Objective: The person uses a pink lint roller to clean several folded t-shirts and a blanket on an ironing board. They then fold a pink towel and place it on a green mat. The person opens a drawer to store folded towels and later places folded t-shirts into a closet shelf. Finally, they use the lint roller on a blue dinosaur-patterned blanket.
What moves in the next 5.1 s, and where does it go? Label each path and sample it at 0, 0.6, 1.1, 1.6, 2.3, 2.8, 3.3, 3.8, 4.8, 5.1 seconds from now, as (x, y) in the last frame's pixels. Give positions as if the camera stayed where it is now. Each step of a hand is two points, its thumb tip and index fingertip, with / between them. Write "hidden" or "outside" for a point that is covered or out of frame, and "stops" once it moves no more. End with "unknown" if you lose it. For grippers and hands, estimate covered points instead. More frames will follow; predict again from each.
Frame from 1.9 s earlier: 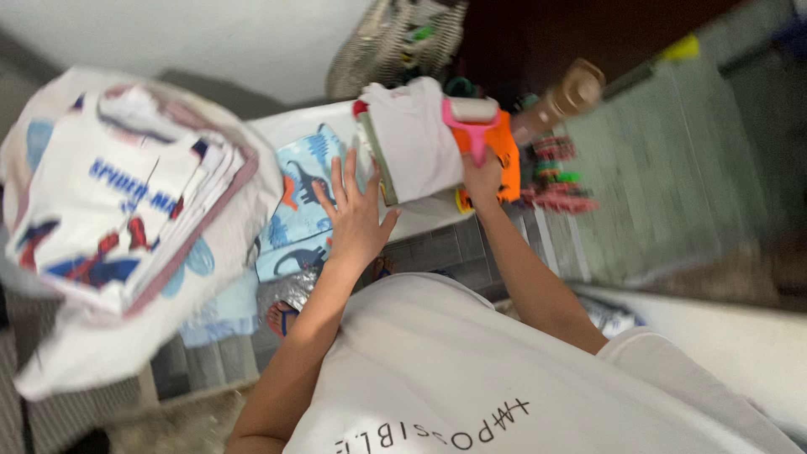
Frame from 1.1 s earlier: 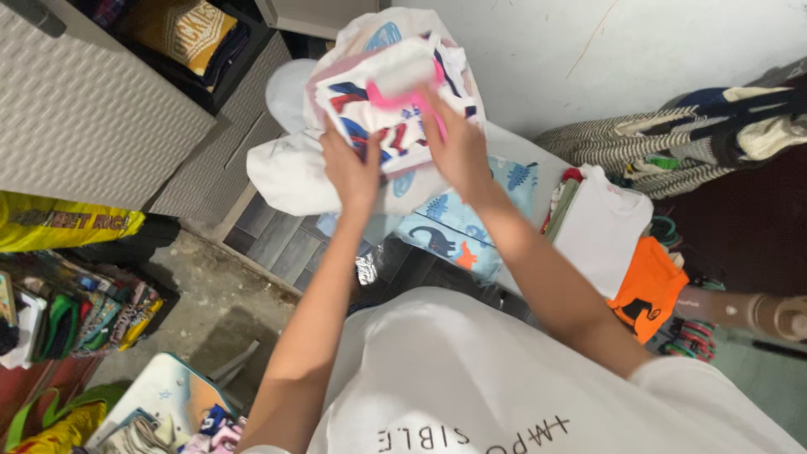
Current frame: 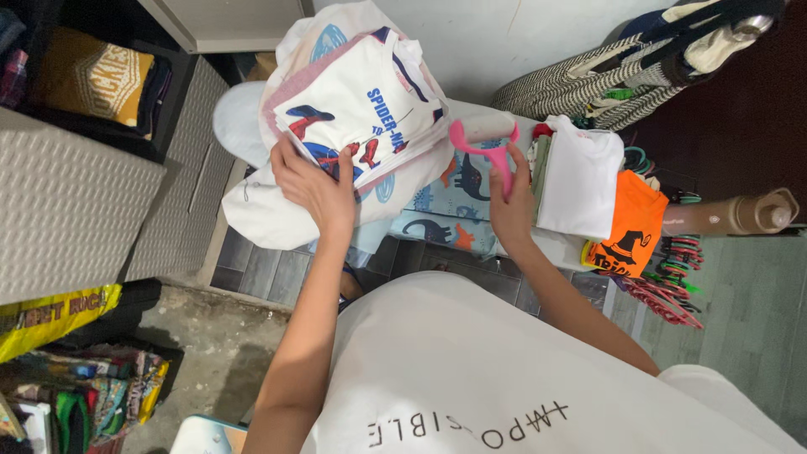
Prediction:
pink lint roller: (488, 143) (496, 150) hidden hidden hidden hidden (499, 183) (574, 215) (513, 212) (476, 168)
folded Spider-Man t-shirt: (362, 113) (420, 87) (487, 169) (475, 190) (458, 184) (470, 187) (527, 113) (464, 175) (481, 169) (481, 169)
left hand: (349, 152)/(281, 137) (415, 86)/(399, 82) (470, 192)/(468, 182) (445, 214)/(447, 213) (431, 210)/(434, 215) (457, 206)/(458, 206) (518, 108)/(524, 98) (461, 211)/(462, 216) (459, 220)/(447, 210) (456, 222)/(443, 210)
right hand: (495, 170)/(512, 145) (464, 126)/(438, 125) (518, 182)/(546, 149) (500, 156)/(489, 137) (482, 194)/(464, 178) (507, 192)/(516, 182) (479, 196)/(505, 164) (583, 241)/(585, 223) (508, 236)/(511, 207) (473, 194)/(478, 161)

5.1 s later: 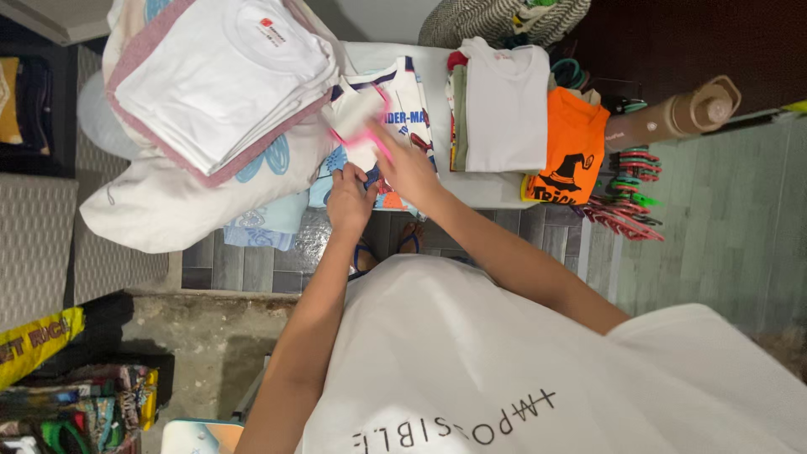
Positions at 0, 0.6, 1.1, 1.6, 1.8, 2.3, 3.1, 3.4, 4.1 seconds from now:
pink lint roller: (362, 126) (352, 104) (375, 129) (451, 203) (522, 170) (525, 93) (586, 79) (596, 152) (662, 124)
folded shirt stack with orange Halloween top: (571, 148) (571, 148) (571, 148) (571, 148) (571, 148) (571, 148) (571, 148) (571, 148) (615, 131)
left hand: (377, 186)/(359, 176) (377, 186)/(360, 176) (377, 187)/(361, 180) (388, 180)/(379, 170) (451, 162)/(449, 142) (492, 156)/(487, 104) (510, 174)/(473, 160) (526, 179)/(491, 178) (608, 142)/(603, 137)
right hand: (378, 154)/(372, 116) (361, 133)/(359, 97) (385, 160)/(386, 126) (463, 232)/(470, 199) (522, 206)/(537, 176) (527, 130)/(535, 98) (595, 112)/(607, 82) (601, 184)/(617, 154) (661, 161)/(687, 125)

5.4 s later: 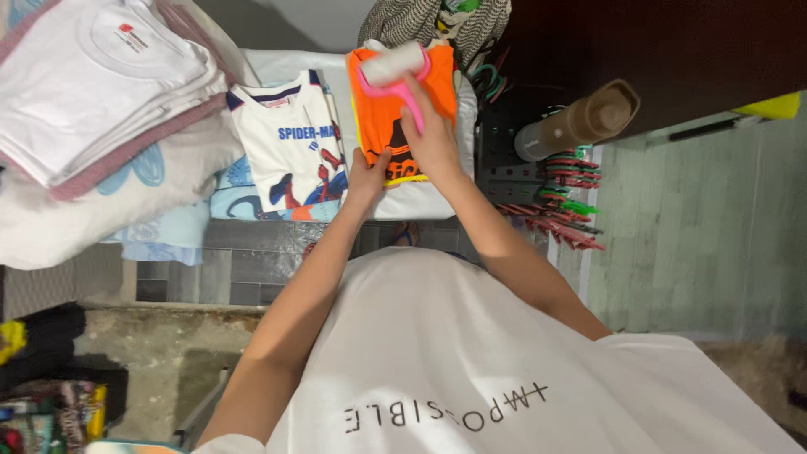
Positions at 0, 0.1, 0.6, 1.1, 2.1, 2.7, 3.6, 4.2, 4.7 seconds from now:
pink lint roller: (397, 78) (412, 121) (408, 79) (420, 105) (333, 172) (295, 188) (247, 123) (255, 133) (284, 200)
left hand: (387, 148)/(379, 152) (386, 147)/(374, 149) (386, 146)/(375, 144) (386, 141)/(377, 136) (300, 198)/(249, 166) (302, 205)/(231, 163) (303, 216)/(239, 164) (300, 220)/(238, 164) (299, 224)/(240, 164)
right hand: (405, 112)/(409, 70) (419, 153)/(424, 115) (411, 119)/(424, 80) (427, 137)/(437, 97) (354, 194)/(337, 170) (315, 207)/(298, 180) (260, 151)/(255, 120) (264, 158)/(262, 129) (293, 228)/(292, 197)

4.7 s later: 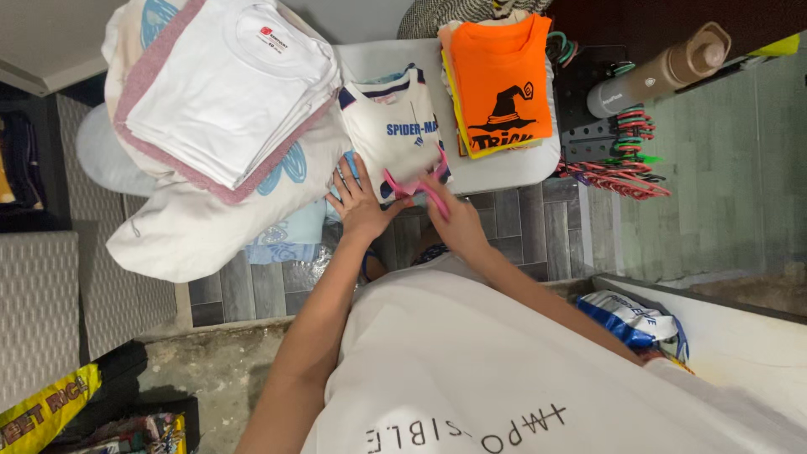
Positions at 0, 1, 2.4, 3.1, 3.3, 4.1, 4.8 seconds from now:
pink lint roller: (421, 180) (587, 116) (574, 92) stops
stack of white t-shirts with red label: (230, 91) (230, 91) (228, 82) (244, 39) (288, 24) (386, 56) (508, 63)
folded pink towel: (240, 190) (240, 190) (260, 154) (246, 124) (243, 102) (336, 107) (367, 70)
left hand: (410, 208)/(353, 158) (436, 169)/(399, 129) (185, 139)/(163, 172) (186, 115)/(206, 113) (173, 107)/(235, 83) (330, 112)/(344, 101) (356, 73)/(372, 66)
right hand: (430, 206)/(426, 177) (569, 141)/(592, 131) (306, 117)/(297, 144) (282, 33)/(276, 38) (341, 3)/(322, 23) (401, 112)/(399, 72) (492, 144)/(476, 98)

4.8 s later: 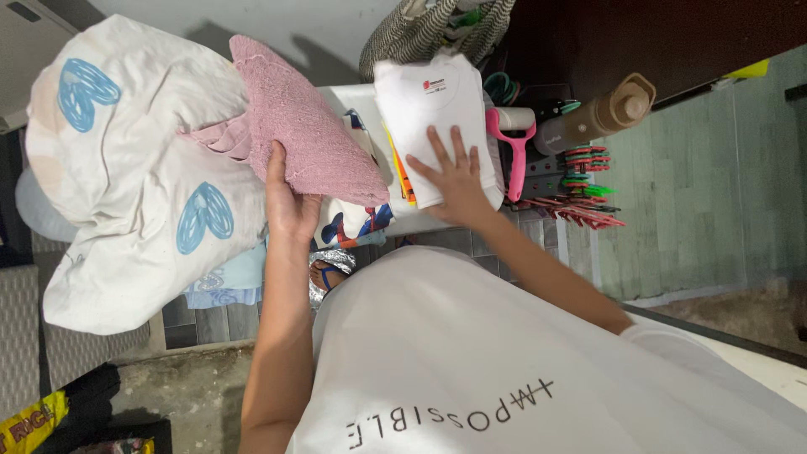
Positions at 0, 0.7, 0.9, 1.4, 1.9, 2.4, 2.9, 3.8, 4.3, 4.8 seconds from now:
folded Spider-Man t-shirt: (356, 217) (356, 217) (307, 205) (308, 197) (465, 98) (469, 119) (499, 59) (428, 120) stops
stack of white t-shirts with red label: (432, 126) (468, 191) (468, 191) (468, 191) (468, 191) (468, 191) (468, 191) (468, 191) (468, 191) hidden
folded pink towel: (303, 126) (121, 172) (143, 183) (155, 175) stops
left hand: (273, 145)/(295, 132) (81, 222)/(112, 211) (129, 243)/(158, 232) (331, 216)/(325, 219) (447, 136)/(397, 103) (442, 166)/(412, 158) (454, 99)/(439, 93) (442, 133)/(427, 98) (405, 188)/(396, 189) (164, 250)/(107, 260)
right hand: (428, 199)/(407, 156) (362, 200)/(379, 158) (364, 199)/(382, 173) (361, 176)/(374, 168) (486, 112)/(490, 99) (487, 130)/(487, 127) (510, 59)/(494, 40) (437, 120)/(429, 86) (440, 140)/(452, 99) (215, 149)/(219, 133)

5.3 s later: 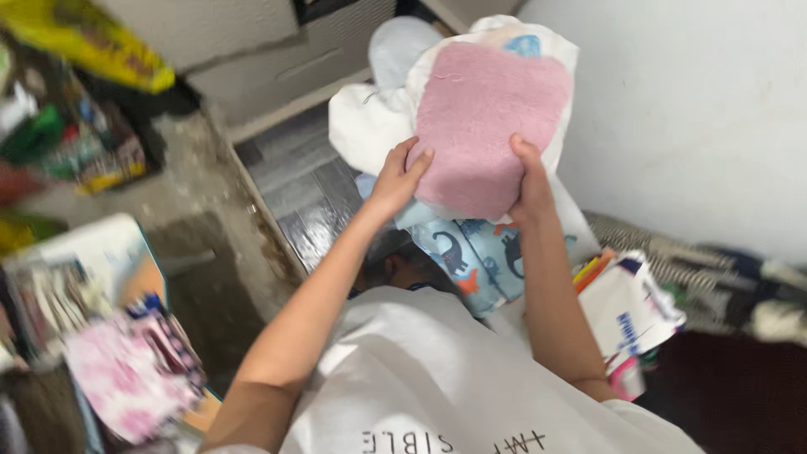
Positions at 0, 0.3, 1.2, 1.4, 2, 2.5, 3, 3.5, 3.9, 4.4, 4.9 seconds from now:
folded pink towel: (485, 129) (399, 168) outside outside outside outside outside outside outside hidden hidden
light gray shorts: hidden outside outside outside outside (170, 402) (235, 236) (316, 186) (266, 276) (248, 326) outside
left hand: (432, 154)/(417, 140) (333, 190)/(364, 181) outside outside outside outside (81, 372)/(135, 334) (216, 302)/(200, 303) (158, 391)/(133, 390) outside outside
right hand: (520, 140)/(501, 131) (439, 171)/(417, 154) outside outside outside outside (92, 241)/(119, 249) (311, 120)/(327, 131) (338, 257)/(349, 246) (254, 331)/(245, 315) outside

